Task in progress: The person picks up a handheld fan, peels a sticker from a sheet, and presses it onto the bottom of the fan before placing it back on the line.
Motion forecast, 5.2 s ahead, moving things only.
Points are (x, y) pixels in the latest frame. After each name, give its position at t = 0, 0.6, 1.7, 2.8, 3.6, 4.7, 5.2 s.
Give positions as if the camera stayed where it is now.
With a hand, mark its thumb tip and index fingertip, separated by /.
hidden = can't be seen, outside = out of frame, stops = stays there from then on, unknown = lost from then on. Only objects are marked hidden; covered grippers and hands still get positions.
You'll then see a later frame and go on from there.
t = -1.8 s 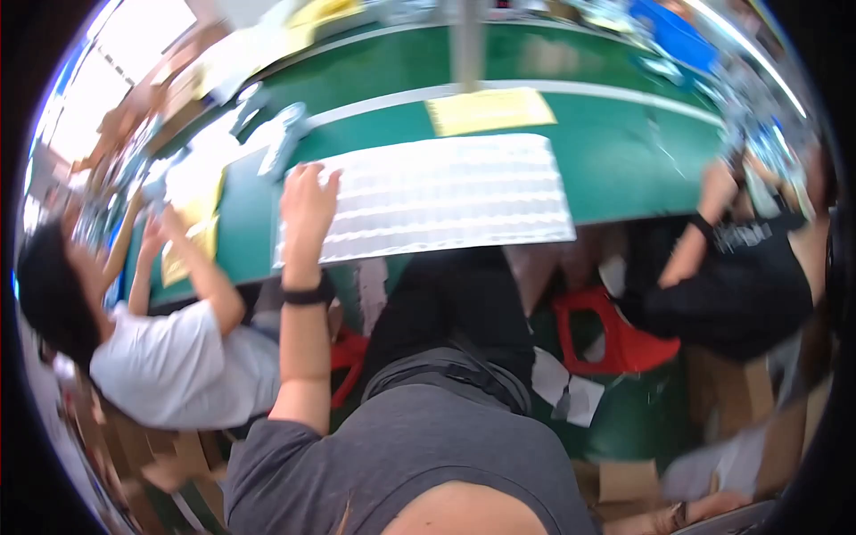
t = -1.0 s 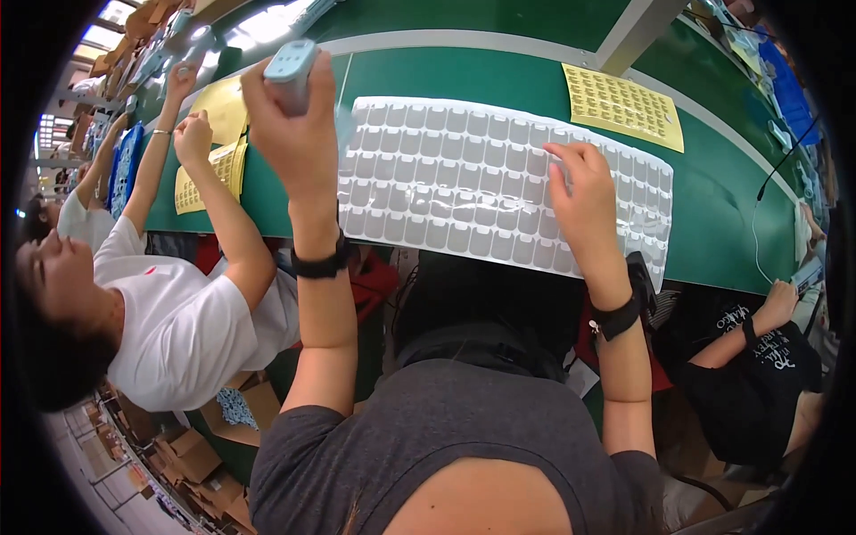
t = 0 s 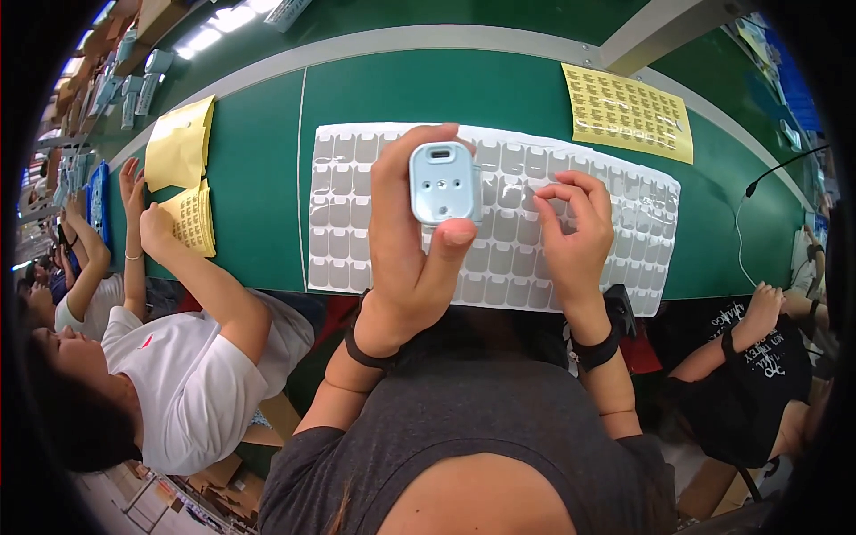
light blue handheld fan: (445, 183) (498, 230) (505, 231) (631, 36) (631, 36) hidden hidden
light blue handheld fan: (288, 12) (288, 12) (288, 12) outside (341, 142) (540, 255) (557, 280)
gray sticker: (558, 209) (552, 258) (549, 279) hidden hidden hidden hidden
gray sticker: hidden hidden hidden (541, 162) (541, 162) (589, 252) (558, 250)
left hand: (481, 229)/(438, 127) (543, 327)/(536, 191) (544, 299)/(577, 240) outside (200, 192)/(251, 88) (585, 295)/(550, 179) (579, 309)/(549, 183)
right hand: (546, 198)/(549, 193) (573, 252)/(597, 195) (560, 277)/(600, 211) (582, 104)/(579, 74) (553, 172)/(555, 162) (608, 233)/(636, 180) (571, 248)/(622, 200)

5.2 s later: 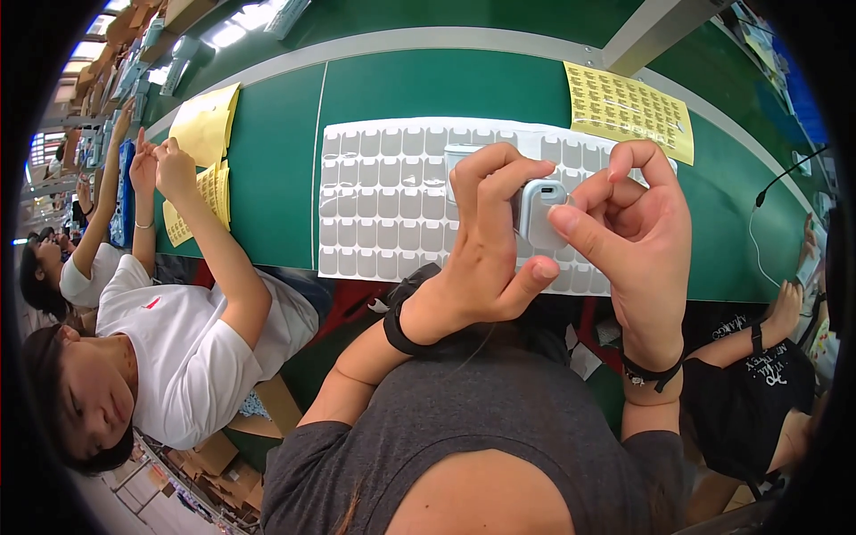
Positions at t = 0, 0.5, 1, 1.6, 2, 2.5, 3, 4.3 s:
light blue handheld fan: (515, 198) (517, 217) (468, 220) (559, 0) (588, 25) (588, 25) (588, 25) hidden
light blue handheld fan: (288, 16) (288, 16) (288, 16) outside outside (385, 30) (516, 160) (517, 175)
gray sticker: (546, 221) (544, 227) (537, 247) hidden hidden hidden hidden hidden
gray sticker: hidden hidden hidden hidden (544, 186) (544, 186) (544, 186) (550, 220)
left hand: (566, 276)/(538, 160) (559, 250)/(546, 171) (549, 247)/(558, 186) (371, 7)/outside outside outside (522, 160)/(459, 103) (548, 260)/(539, 153)
right hand: (558, 219)/(606, 175) (557, 222)/(611, 182) (553, 239)/(566, 181) (548, 23)/(542, 11) (572, 114)/(568, 99) (560, 186)/(560, 169) (555, 182)/(561, 173) (575, 209)/(595, 169)

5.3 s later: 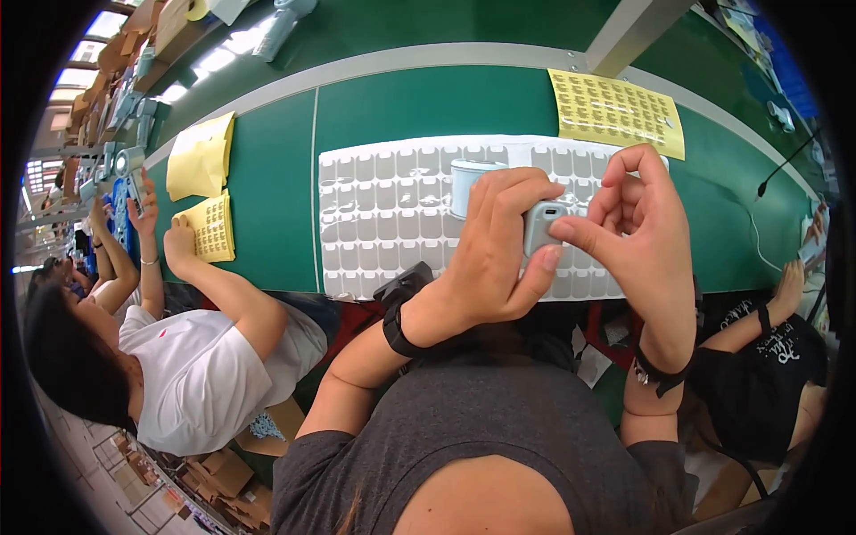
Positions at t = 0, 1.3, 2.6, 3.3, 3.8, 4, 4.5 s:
light blue handheld fan: (508, 207) (579, 26) (579, 26) (579, 26) hidden hidden hidden
light blue handheld fan: (284, 27) (313, 10) (496, 180) (513, 208) (521, 214) (519, 213) (519, 221)
gray sticker: (540, 165) (540, 165) (540, 165) (540, 165) (547, 165) (549, 168) (578, 244)
left hand: (557, 249)/(552, 183) outside (523, 209)/(484, 156) (540, 229)/(509, 171) (544, 232)/(516, 177) (542, 231)/(515, 177) (539, 292)/(534, 183)
right hand: (570, 226)/(609, 187) (558, 166)/(555, 151) (553, 164)/(561, 157) (558, 162)/(565, 155) (554, 166)/(561, 157) (552, 173)/(555, 166) (597, 230)/(605, 205)

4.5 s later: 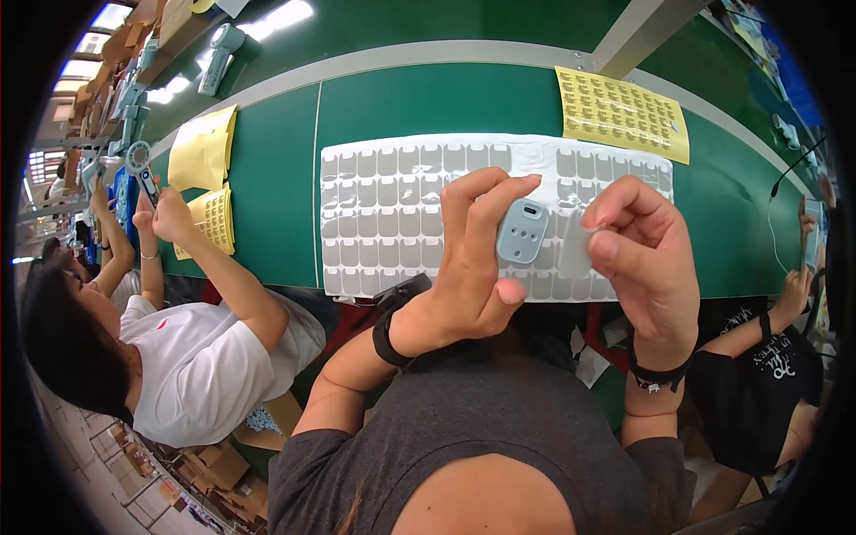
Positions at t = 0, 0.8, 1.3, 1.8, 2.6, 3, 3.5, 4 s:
light blue handheld fan: (516, 227) hidden hidden (418, 199) outside (564, 7) (590, 19) (590, 19)
light blue handheld fan: (219, 58) (219, 58) (219, 58) (219, 58) (283, 18) (288, 4) (319, 74) (514, 195)
gray sticker: (576, 249) (529, 243) (524, 240) (533, 235) hidden hidden hidden hidden
right hand: (596, 235)/(606, 209) (548, 237)/(597, 198) (545, 233)/(597, 198) (538, 236)/(534, 180) (557, 17)/(566, 7) (556, 71)/(562, 54) (570, 167)/(571, 156) (580, 162)/(584, 157)

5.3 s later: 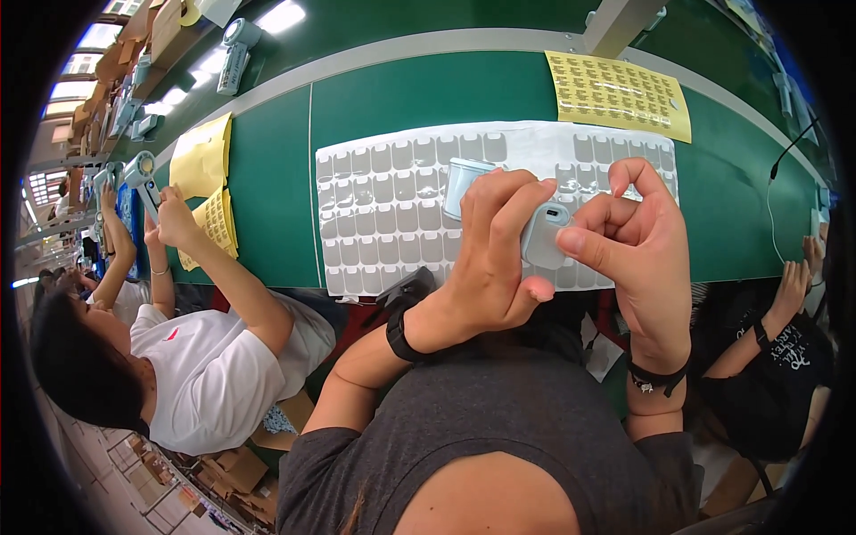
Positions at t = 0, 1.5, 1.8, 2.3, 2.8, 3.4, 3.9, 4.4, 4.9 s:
light blue handheld fan: (508, 214) outside (553, 1) (587, 15) stops
light blue handheld fan: (235, 55) (281, 30) (280, 20) (352, 112) (428, 222) (536, 229) (548, 247) (547, 254) (542, 245)
gray sticker: hidden (562, 175) (562, 175) (562, 175) (562, 175) (564, 176) (607, 263) (573, 269) (568, 266)
left hand: (559, 299)/(544, 183) (289, 58)/(254, 74) (278, 37)/(252, 47) (307, 72)/(271, 70) (444, 235)/(369, 166) (567, 237)/(527, 174) (577, 295)/(560, 198) (576, 316)/(579, 225) (576, 294)/(578, 223)

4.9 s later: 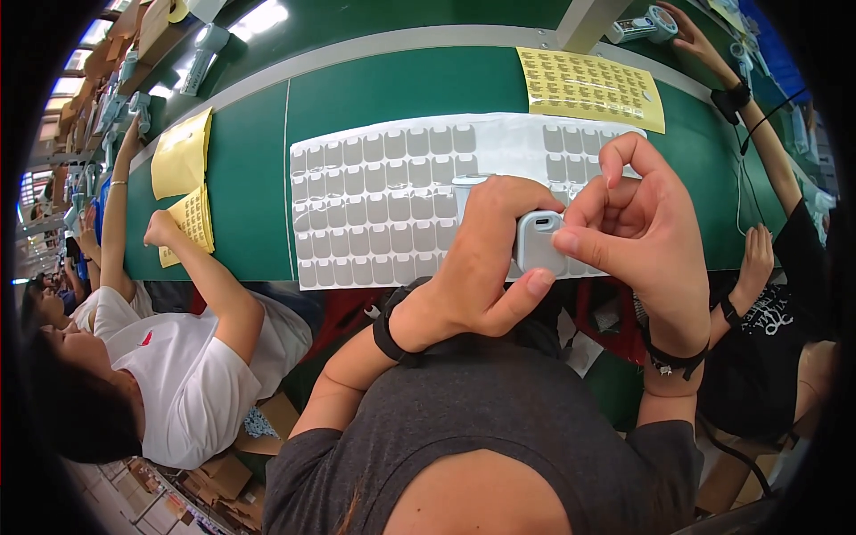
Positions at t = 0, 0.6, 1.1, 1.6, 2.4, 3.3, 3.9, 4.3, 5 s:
light blue handheld fan: (512, 223) (511, 223) (525, 218) (526, 43) outside stops
light blue handheld fan: (203, 58) (203, 58) (203, 58) (203, 58) outside (418, 197) (495, 201) (509, 209) (526, 228)
gray sticker: (554, 138) (554, 138) (554, 138) (554, 138) (554, 138) (554, 138) (554, 138) (560, 147) (568, 259)
left hand: (550, 278)/(550, 206) (544, 272)/(550, 203) (562, 263)/(545, 162) (281, 51)/(253, 57) outside/(217, 0) (464, 227)/(402, 110) (525, 226)/(498, 155) (549, 237)/(522, 158) (578, 322)/(563, 197)
right hand: (559, 239)/(609, 181) (554, 234)/(611, 184) (555, 219)/(558, 192) (550, 23)/(534, 29) (570, 118)/(568, 111) (573, 146)/(571, 133) (572, 144)/(573, 132) (573, 148)/(578, 140) (591, 244)/(615, 184)

